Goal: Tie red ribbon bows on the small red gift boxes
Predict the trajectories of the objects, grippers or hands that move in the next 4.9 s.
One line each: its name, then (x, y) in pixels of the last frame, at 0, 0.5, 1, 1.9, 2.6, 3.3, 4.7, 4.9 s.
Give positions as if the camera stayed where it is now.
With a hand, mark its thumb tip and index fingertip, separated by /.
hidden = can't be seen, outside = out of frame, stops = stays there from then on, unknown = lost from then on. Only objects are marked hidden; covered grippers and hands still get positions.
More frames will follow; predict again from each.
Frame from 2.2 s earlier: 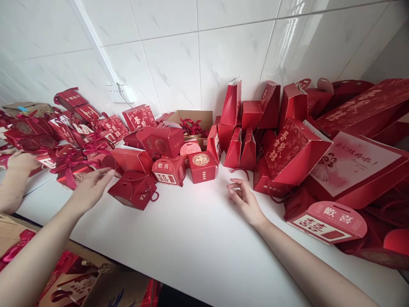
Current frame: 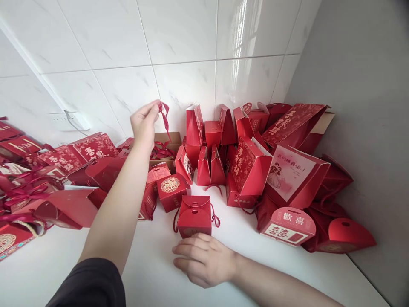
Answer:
red satin ribbon: (164, 114) (203, 184) (203, 199) (206, 190) (200, 203) (201, 213) (229, 236) (230, 240)
left hand: (158, 106)/(160, 102) (196, 179)/(199, 171) (202, 203)/(206, 195) (199, 192)/(201, 196) (198, 209)/(199, 224) (201, 204)/(196, 210) (232, 223)/(213, 240) (233, 226)/(214, 243)
right hand: (188, 269)/(175, 263) (211, 188)/(212, 171) (209, 205)/(209, 205) (214, 188)/(223, 201) (208, 202)/(213, 213) (205, 192)/(196, 217) (224, 220)/(230, 254) (224, 225)/(230, 255)

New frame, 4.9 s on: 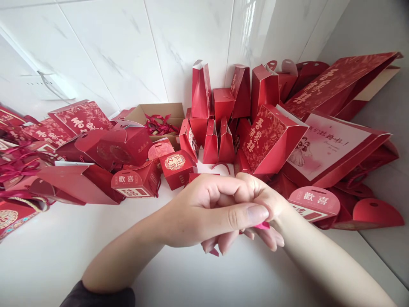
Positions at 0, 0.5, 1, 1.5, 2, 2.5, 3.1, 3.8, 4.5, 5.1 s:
red satin ribbon: (262, 225) (268, 220) (216, 226) (222, 212) (225, 208) (251, 207) (251, 209) (253, 210) (258, 215) (253, 211)
left hand: (272, 209)/(240, 228) (263, 212)/(277, 215) (251, 210)/(271, 221) (253, 207)/(265, 213) (247, 204)/(261, 208) (251, 196)/(255, 200) (243, 192)/(257, 202) (247, 199)/(260, 209) (255, 204)/(267, 215) (248, 198)/(264, 205)
right hand: (251, 207)/(257, 239) (268, 197)/(266, 234) (245, 200)/(249, 219) (246, 195)/(249, 217) (256, 190)/(251, 220) (251, 189)/(254, 222) (254, 192)/(248, 223) (247, 195)/(252, 223) (253, 197)/(257, 231) (254, 190)/(251, 226)

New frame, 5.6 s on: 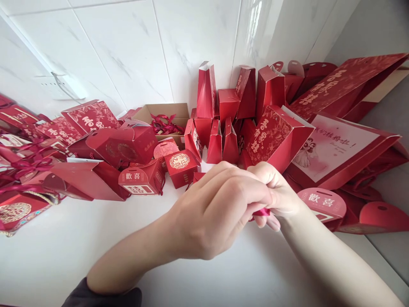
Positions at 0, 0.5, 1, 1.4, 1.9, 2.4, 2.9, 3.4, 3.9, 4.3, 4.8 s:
red satin ribbon: (262, 212) (277, 206) (263, 212) (259, 207) (259, 208) (254, 206) (260, 203) (259, 206) (259, 218) (263, 220) (268, 227)
left hand: (257, 199)/(277, 215) (266, 207)/(279, 223) (265, 202)/(276, 214) (253, 192)/(263, 199) (253, 194)/(265, 201) (249, 186)/(256, 194) (257, 192)/(270, 197) (245, 196)/(256, 208) (260, 201)/(267, 206) (261, 207)/(274, 217) (260, 208)/(280, 225)
right hand: (252, 195)/(258, 225) (274, 184)/(267, 221) (258, 191)/(263, 227) (266, 186)/(257, 223) (262, 186)/(259, 221) (256, 189)/(251, 219) (264, 184)/(255, 214) (251, 189)/(253, 217) (259, 204)/(264, 231) (258, 202)/(261, 231) (257, 211)/(263, 239)

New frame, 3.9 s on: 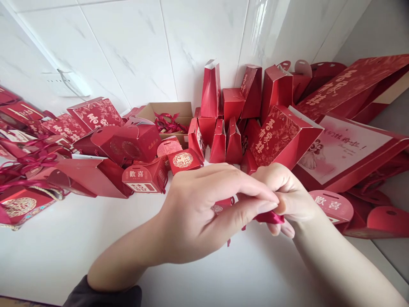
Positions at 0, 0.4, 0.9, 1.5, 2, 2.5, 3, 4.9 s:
red satin ribbon: (269, 218) (272, 221) (279, 228) (231, 201) hidden hidden hidden hidden
left hand: (271, 201)/(278, 207) (272, 207)/(286, 218) (271, 209)/(293, 226) (281, 214)/(289, 219) (274, 227)/(296, 251) (282, 238)/(295, 245) (284, 245)/(291, 245) unknown
right hand: (268, 204)/(272, 232) (268, 203)/(269, 231) (266, 211)/(272, 240) (273, 210)/(301, 243) (267, 229)/(312, 259) (267, 231)/(309, 264) (268, 230)/(311, 267) (265, 242)/(303, 272)

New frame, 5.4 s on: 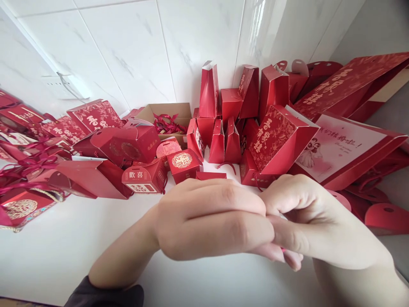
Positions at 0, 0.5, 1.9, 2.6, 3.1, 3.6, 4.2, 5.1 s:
red satin ribbon: (284, 253) (282, 250) (265, 213) (234, 204) (228, 202) (228, 197) (255, 198) (237, 205)
right hand: (253, 248)/(290, 267) (255, 232)/(286, 262) (258, 209)/(266, 220) (270, 216)/(269, 223) (253, 215)/(269, 226) (259, 204)/(263, 216) (258, 188)/(254, 200) (277, 211)/(273, 202)

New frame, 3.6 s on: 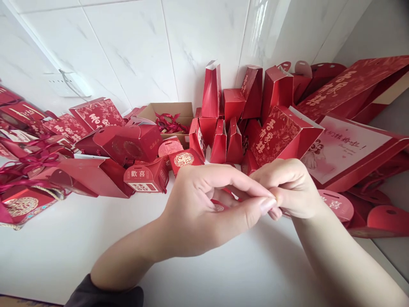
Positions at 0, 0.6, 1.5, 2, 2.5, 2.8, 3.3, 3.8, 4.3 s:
red satin ribbon: (234, 196) (262, 198) (244, 204) (255, 208) (269, 217) (266, 211) (260, 202) (265, 208) (260, 205)
left hand: (278, 209)/(286, 208) (274, 184)/(263, 186) (281, 216)/(282, 214) (279, 212)/(288, 219) (268, 208)/(293, 218) (275, 213)/(288, 225) (280, 210)/(286, 219) (275, 204)/(283, 214) (277, 207)/(282, 209)
right hand: (265, 204)/(268, 215) (264, 188)/(261, 200) (285, 210)/(281, 202) (286, 207)/(279, 201) (276, 201)/(276, 199) (285, 203)/(275, 200) (287, 201)/(281, 199) (279, 202)/(277, 196) (284, 200)/(279, 196)

